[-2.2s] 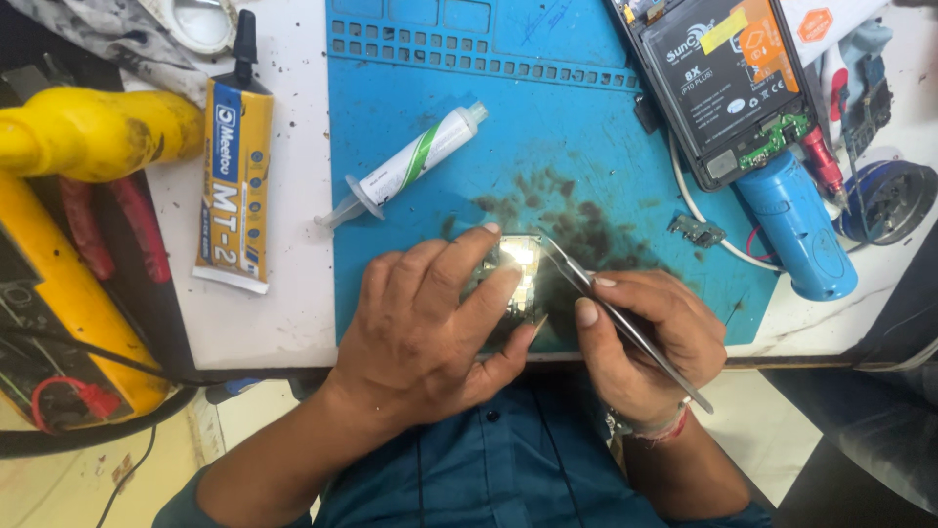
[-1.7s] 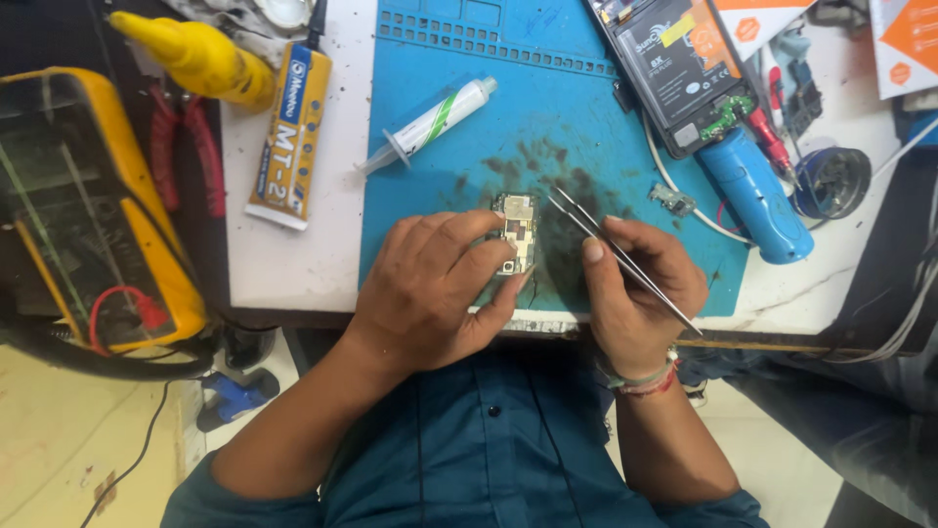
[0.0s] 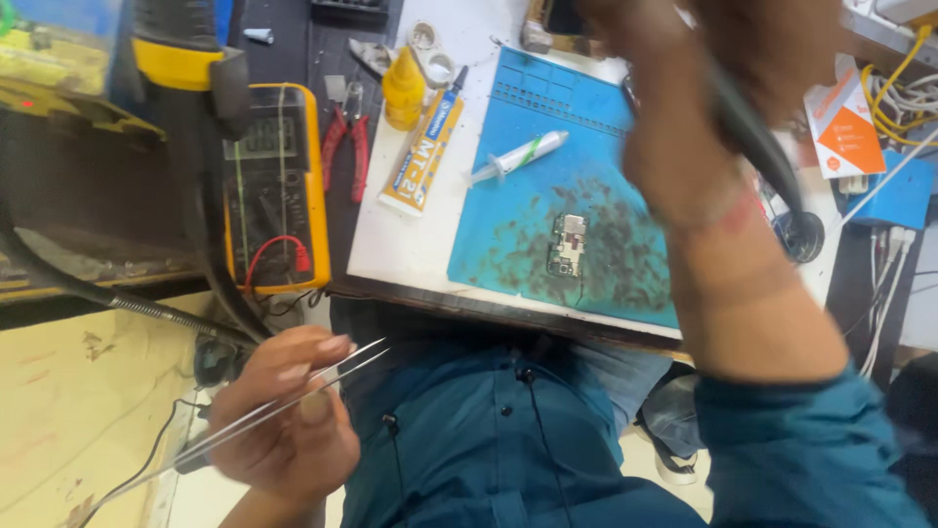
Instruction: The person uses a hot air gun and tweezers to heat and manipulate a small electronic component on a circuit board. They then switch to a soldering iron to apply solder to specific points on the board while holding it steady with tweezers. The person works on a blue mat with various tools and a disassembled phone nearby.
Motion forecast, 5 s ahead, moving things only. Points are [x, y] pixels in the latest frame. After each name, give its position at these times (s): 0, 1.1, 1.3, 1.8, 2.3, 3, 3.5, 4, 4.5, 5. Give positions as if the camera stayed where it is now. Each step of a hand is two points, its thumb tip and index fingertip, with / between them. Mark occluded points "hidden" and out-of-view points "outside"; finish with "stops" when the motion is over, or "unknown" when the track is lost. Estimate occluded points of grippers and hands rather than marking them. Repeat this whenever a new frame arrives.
metal tweezers: [242, 425] [554, 241] [552, 245] stops
grey soldering iron: [740, 125] [687, 330] [683, 328] stops
left hand: [323, 387]/[294, 362] [589, 236]/[589, 220] stops
right hand: [753, 16]/outside [645, 295]/[664, 288] stops

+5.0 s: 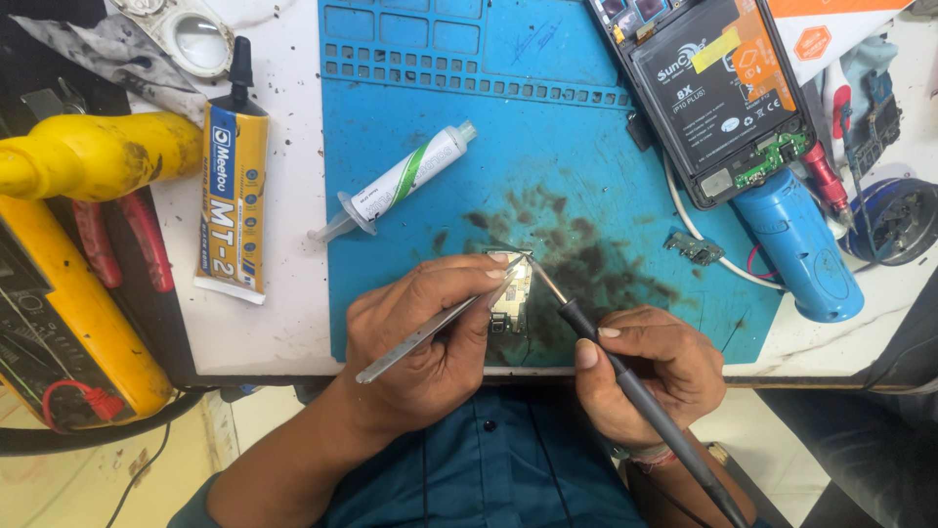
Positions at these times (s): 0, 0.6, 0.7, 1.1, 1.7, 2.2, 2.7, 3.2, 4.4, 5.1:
grey soldering iron: [635, 389] [634, 389] [635, 389] [635, 388] [634, 389] [634, 387] [648, 398] [697, 423] [638, 394] [637, 394]
right hand: [587, 336]/[615, 332] [588, 334]/[614, 331] [587, 335]/[615, 331] [587, 334]/[615, 331] [587, 333]/[613, 332] [588, 333]/[614, 330] [601, 334]/[620, 325] [631, 338]/[640, 330] [584, 328]/[608, 324] [582, 327]/[606, 323]

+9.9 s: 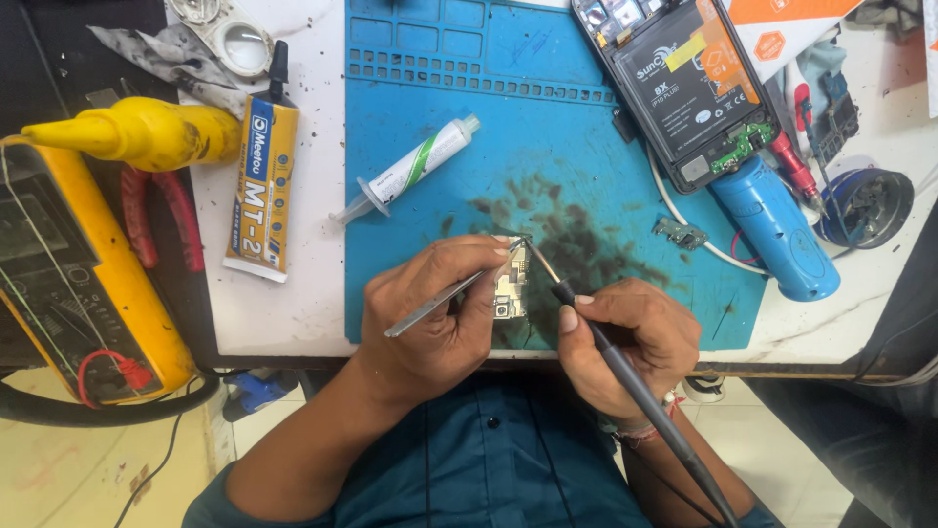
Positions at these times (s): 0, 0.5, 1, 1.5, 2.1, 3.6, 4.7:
small phone circuit board: [510, 279] [510, 279] [510, 279] [510, 279] [510, 279] [489, 223] [505, 226]
metal tweezers: [450, 292] [449, 290] [449, 291] [448, 290] [443, 284] [338, 357] [395, 269]
grey soldering iron: [626, 374] [627, 369] [626, 370] [631, 368] [639, 369] [512, 281] [641, 363]
left hand: [497, 262]/[496, 251] [495, 262]/[493, 250] [495, 263]/[493, 251] [495, 261]/[494, 252] [493, 260]/[488, 248] [372, 324]/[354, 302] [467, 270]/[452, 251]
right hand: [570, 305]/[589, 303] [574, 303]/[592, 300] [572, 305]/[590, 302] [581, 304]/[600, 299] [588, 303]/[609, 293] [485, 252]/[520, 206] [597, 302]/[613, 272]

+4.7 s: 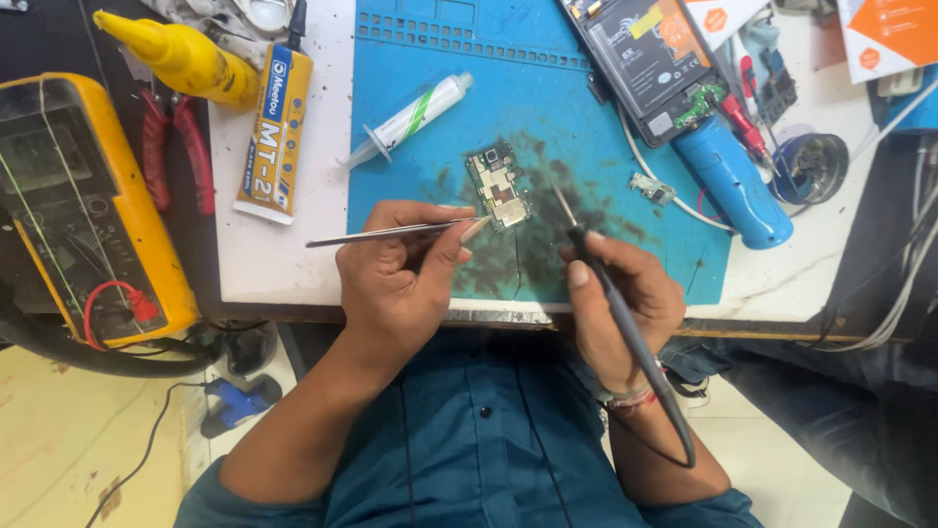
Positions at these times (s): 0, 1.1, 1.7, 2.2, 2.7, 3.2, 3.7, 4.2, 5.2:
metal tweezers: [399, 232] [431, 263] stops
grey soldering iron: [623, 320] [603, 346] stops
left hand: [463, 233]/[449, 217] [487, 245]/[469, 236] stops
right hand: [581, 267]/[594, 239] [541, 291]/[557, 283] stops

